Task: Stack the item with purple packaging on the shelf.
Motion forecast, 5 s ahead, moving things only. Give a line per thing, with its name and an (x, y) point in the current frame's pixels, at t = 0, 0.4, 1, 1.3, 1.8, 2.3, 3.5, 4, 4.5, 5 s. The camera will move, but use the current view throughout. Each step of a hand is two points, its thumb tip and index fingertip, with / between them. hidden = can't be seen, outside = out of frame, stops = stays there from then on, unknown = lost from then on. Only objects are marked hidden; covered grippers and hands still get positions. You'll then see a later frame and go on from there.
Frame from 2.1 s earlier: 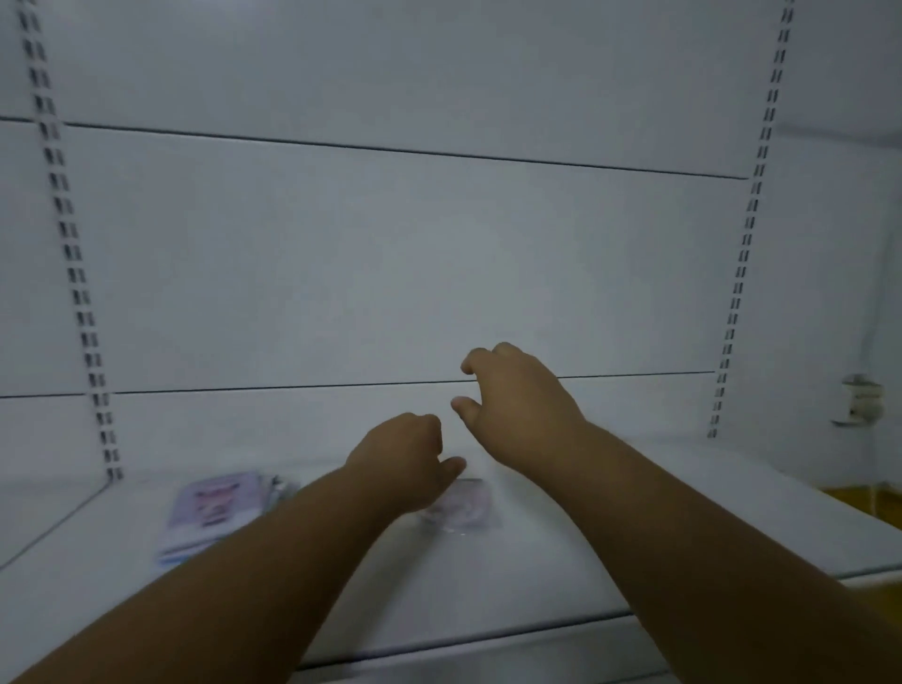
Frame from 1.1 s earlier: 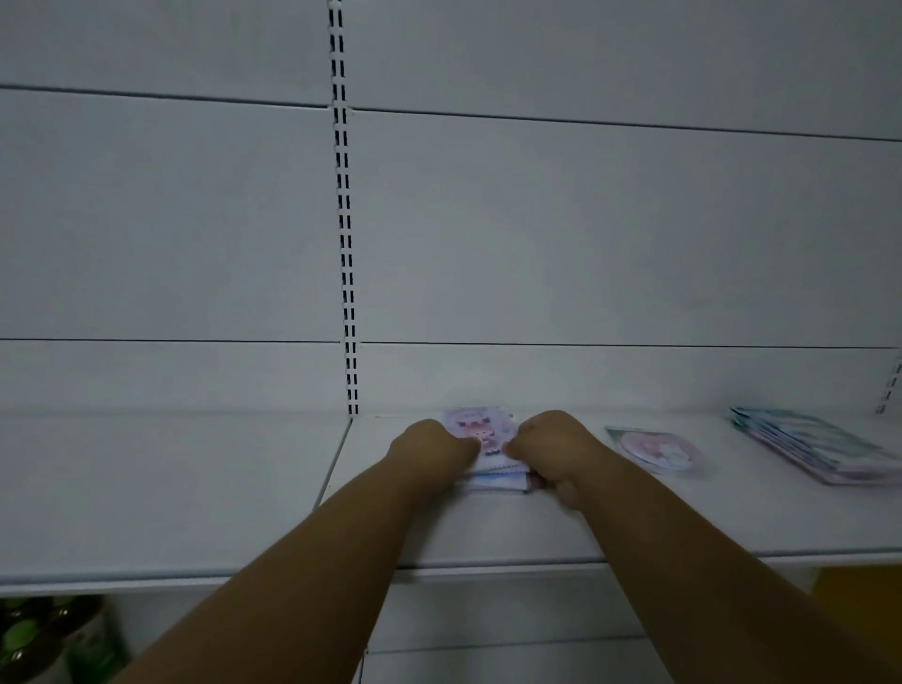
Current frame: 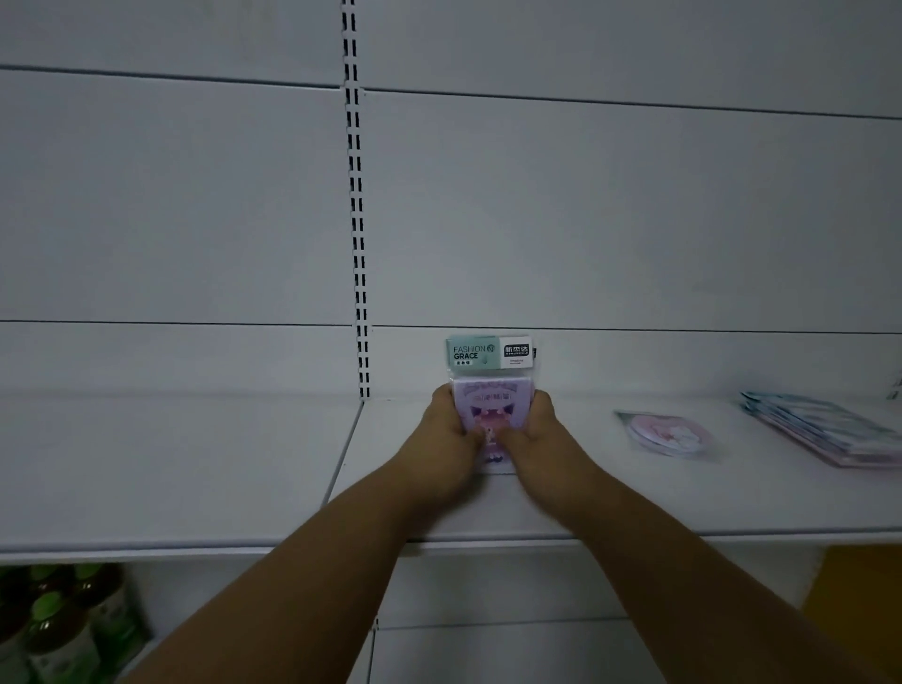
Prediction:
stack of purple cartoon packs: (492, 403) (492, 405) (493, 407) (484, 419) (485, 444) stops
left hand: (488, 427)/(486, 388) (473, 447)/(497, 424) (469, 458)/(474, 419) (461, 451)/(459, 431) (458, 432)/(451, 457) (454, 462)/(439, 471) (453, 461)/(443, 475) (448, 464)/(441, 477) (433, 431)/(432, 443) (436, 437)/(437, 439)
right hand: (496, 417)/(503, 392) (502, 437)/(496, 399) (511, 444)/(508, 424) (511, 425)/(523, 454) (515, 416)/(528, 472) (515, 472)/(533, 482) (524, 465)/(533, 476) (522, 473)/(532, 481) (513, 410)/(530, 446) (541, 436)/(545, 457)

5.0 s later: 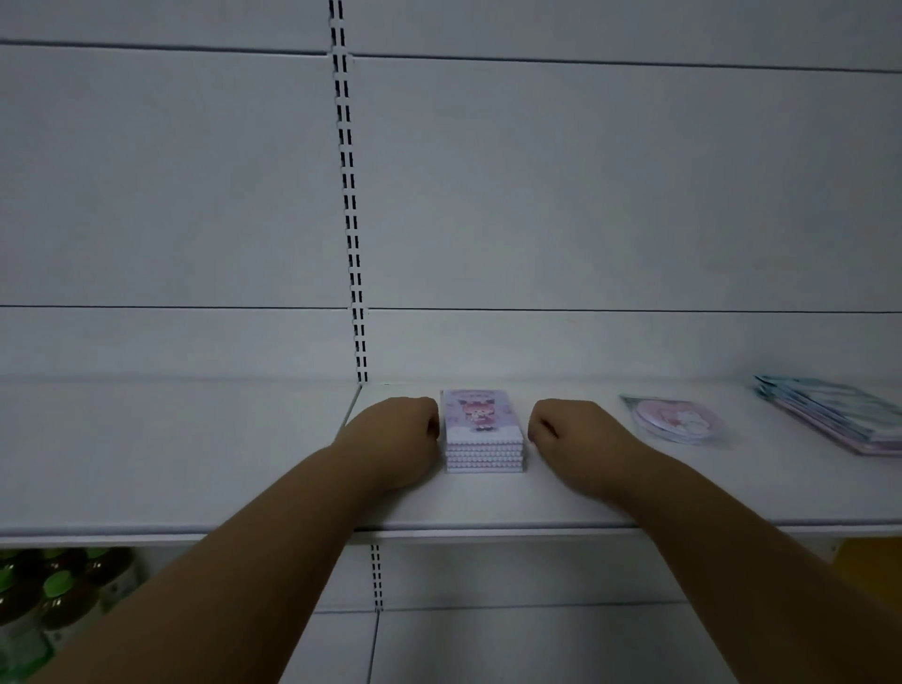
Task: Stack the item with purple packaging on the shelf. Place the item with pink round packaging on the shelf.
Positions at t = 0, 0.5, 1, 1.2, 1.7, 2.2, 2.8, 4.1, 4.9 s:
pink round packaged item: (675, 419) (675, 419) (675, 419) (675, 419) (675, 419) (675, 419) (675, 419) (682, 419) (641, 435)
left hand: (430, 422)/(432, 425) (427, 423)/(424, 439) (436, 436)/(434, 449) (442, 448)/(438, 457) (448, 451)/(439, 459) (454, 445)/(432, 459) (453, 436)/(437, 449) (664, 426)/(639, 409) (624, 440)/(611, 430)
right hand: (539, 422)/(544, 443) (534, 423)/(537, 443) (531, 433)/(540, 458) (522, 455)/(532, 464) (520, 457)/(535, 467) (519, 455)/(540, 467) (522, 437)/(536, 453) (719, 418)/(722, 409) (690, 444)/(685, 436)

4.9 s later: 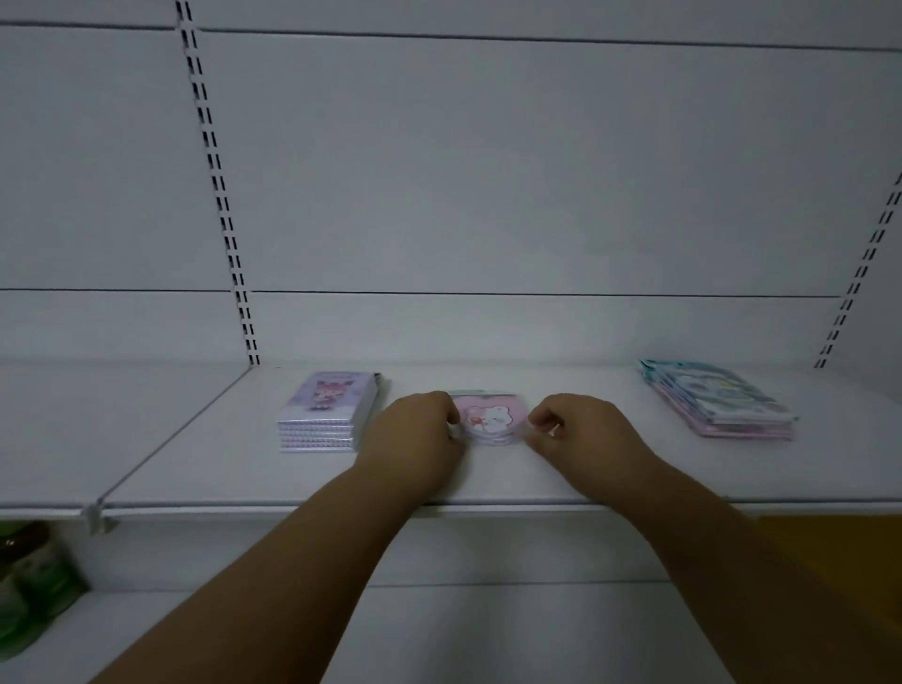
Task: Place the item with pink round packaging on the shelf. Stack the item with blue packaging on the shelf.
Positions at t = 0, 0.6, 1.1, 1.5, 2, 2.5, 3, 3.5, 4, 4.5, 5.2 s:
stack of blue cartoon packs: (717, 399) (717, 399) (717, 399) (717, 399) (717, 399) (717, 399) (710, 398) (684, 367) (680, 372) (667, 387) (670, 410)
left hand: (462, 422)/(457, 412) (463, 434)/(465, 435) (464, 431)/(472, 423) (454, 417)/(460, 421) (469, 420)/(469, 407) (638, 396)/(628, 394) (705, 390)/(668, 373) (671, 383)/(665, 350) (680, 411)/(661, 381) (659, 403)/(642, 408) (643, 426)/(618, 432)
right hand: (525, 425)/(529, 418) (538, 444)/(540, 442) (536, 445)/(541, 444) (540, 421)/(536, 418) (529, 431)/(534, 435) (736, 365)/(739, 373) (736, 390)/(739, 379) (717, 348)/(708, 347) (711, 396)/(697, 382) (699, 391)/(705, 418) (721, 443)/(741, 450)

